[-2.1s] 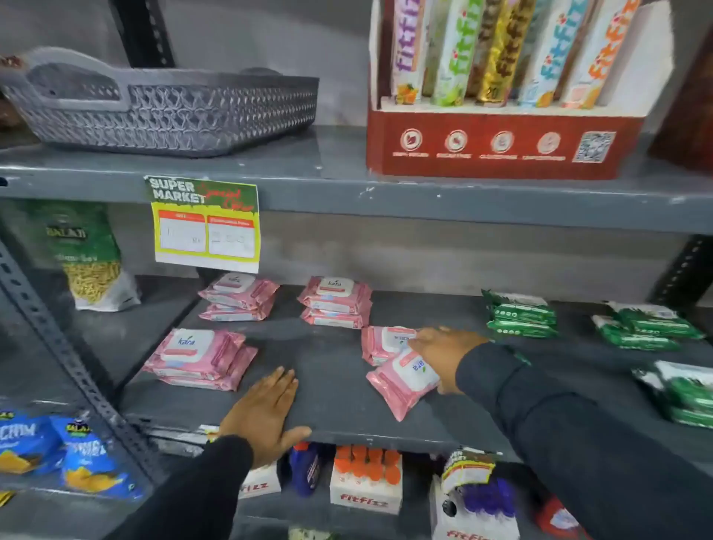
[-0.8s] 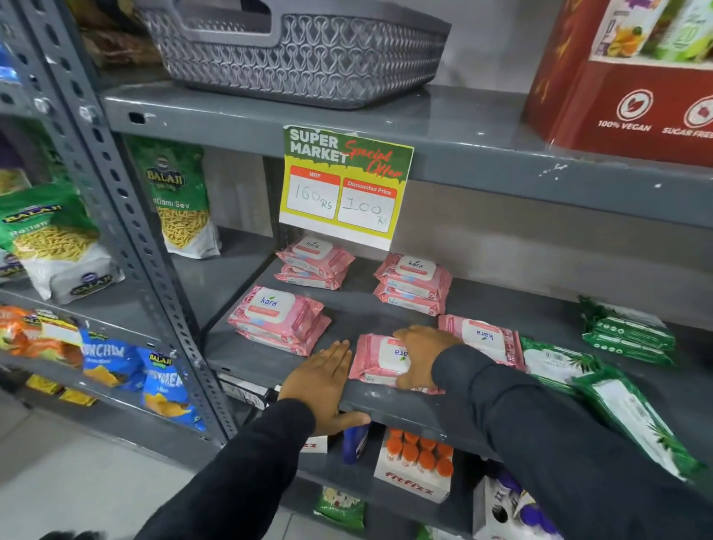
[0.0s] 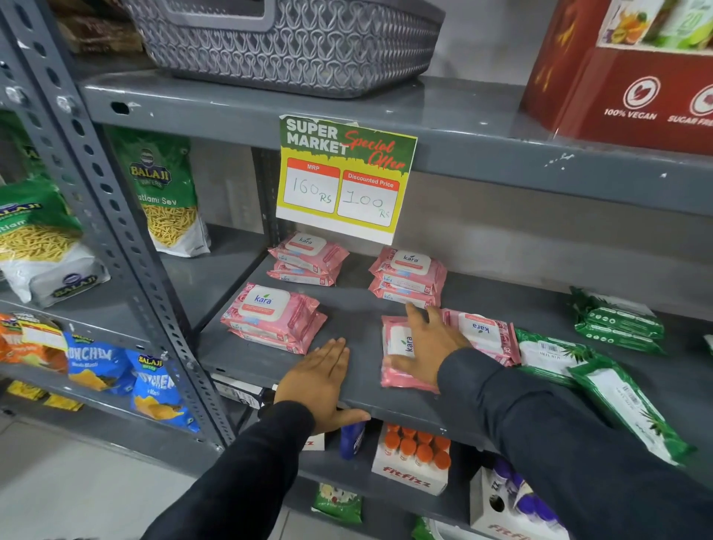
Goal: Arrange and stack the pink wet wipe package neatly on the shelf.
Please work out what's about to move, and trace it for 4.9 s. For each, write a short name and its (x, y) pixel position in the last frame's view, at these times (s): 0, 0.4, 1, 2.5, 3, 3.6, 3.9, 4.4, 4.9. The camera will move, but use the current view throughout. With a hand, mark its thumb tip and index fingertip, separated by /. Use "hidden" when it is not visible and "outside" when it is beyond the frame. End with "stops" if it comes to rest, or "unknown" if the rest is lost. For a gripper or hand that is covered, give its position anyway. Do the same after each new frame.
pink wet wipe pack: (407, 352) (397, 360) (391, 353) (392, 369) stops
pink wet wipe pack: (481, 336) (481, 336) (481, 336) (393, 330) (398, 323) (395, 333) (402, 330) (392, 330) (394, 330)
right hand: (390, 360)/(408, 302) (432, 362)/(389, 324) (384, 371)/(400, 326) (394, 363)/(396, 301) (381, 346)/(404, 287) (420, 346)/(382, 307) (399, 354)/(414, 311) (387, 357)/(406, 314) (387, 359)/(407, 307)

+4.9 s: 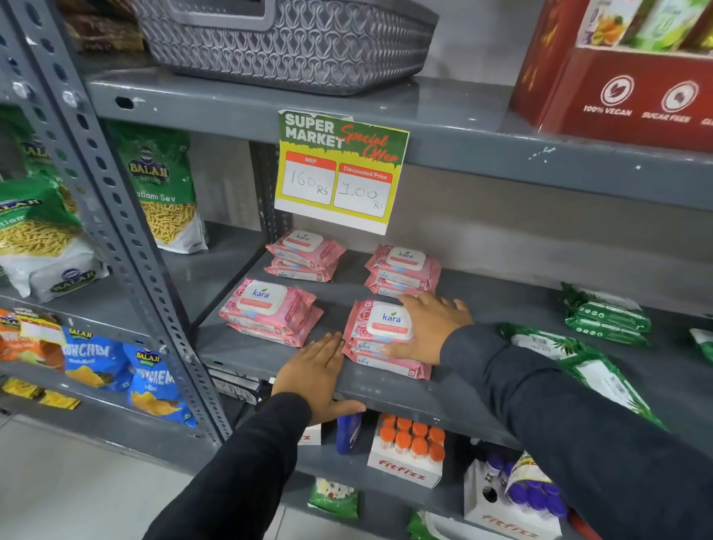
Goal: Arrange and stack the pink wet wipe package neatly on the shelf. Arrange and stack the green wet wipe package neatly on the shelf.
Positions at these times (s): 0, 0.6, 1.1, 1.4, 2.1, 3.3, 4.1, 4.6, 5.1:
green wet wipe pack: (610, 385) (610, 385) (622, 399) (631, 396) (675, 415) (690, 417) (692, 433) stops
green wet wipe pack: (543, 345) (543, 345) (543, 345) (543, 345) (543, 345) (543, 345) (538, 349) (630, 358) (667, 396)
left hand: (365, 406)/(343, 336) (407, 438)/(369, 399) (528, 471)/(491, 366) (532, 478)/(492, 366) (525, 483)/(498, 365) (512, 476)/(497, 364) (492, 438)/(493, 363) (491, 439)/(493, 364) (496, 444)/(493, 365)
right hand: (382, 351)/(402, 301) (582, 354)/(602, 312) (601, 423)/(630, 370) (628, 424)/(636, 364) (662, 428)/(672, 372) (650, 428)/(645, 359) (549, 377)/(539, 321) (640, 388)/(629, 315) (684, 434)/(675, 354)

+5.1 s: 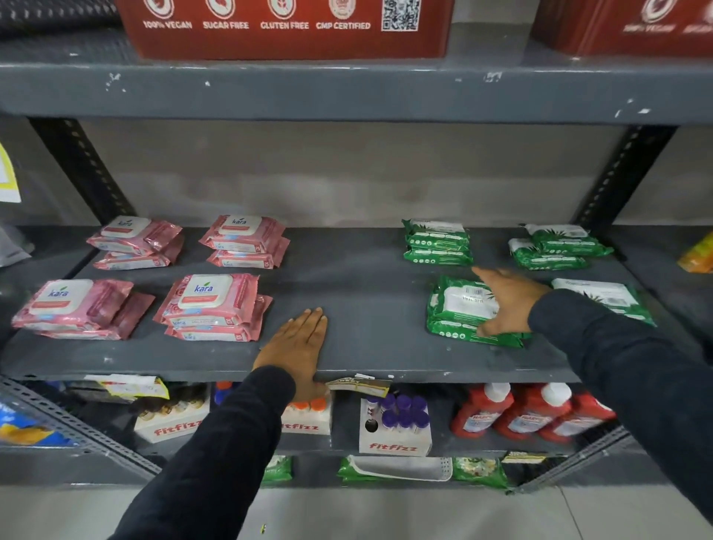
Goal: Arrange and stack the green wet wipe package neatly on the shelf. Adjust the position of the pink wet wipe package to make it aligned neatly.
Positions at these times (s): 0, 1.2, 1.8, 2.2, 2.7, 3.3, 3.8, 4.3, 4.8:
green wet wipe pack: (474, 332) (474, 332) (474, 332) (466, 330) (441, 328) (425, 325) (453, 326) stops
green wet wipe pack: (472, 303) (467, 309) (472, 304) (467, 303) (443, 301) (438, 302) (449, 301) stops
left hand: (334, 382)/(325, 311) (334, 381)/(325, 310) (334, 380)/(326, 310) (334, 378)/(326, 309) (335, 379)/(326, 310) (336, 380)/(325, 309) (333, 379)/(324, 308) (331, 383)/(326, 310) (319, 309)/(311, 262)
right hand: (477, 332)/(475, 265) (506, 310)/(451, 288) (476, 343)/(475, 281) (476, 346)/(466, 286) (452, 339)/(440, 279) (418, 335)/(420, 274) (535, 267)/(554, 251) (571, 293)/(583, 281) (378, 333)/(375, 309)

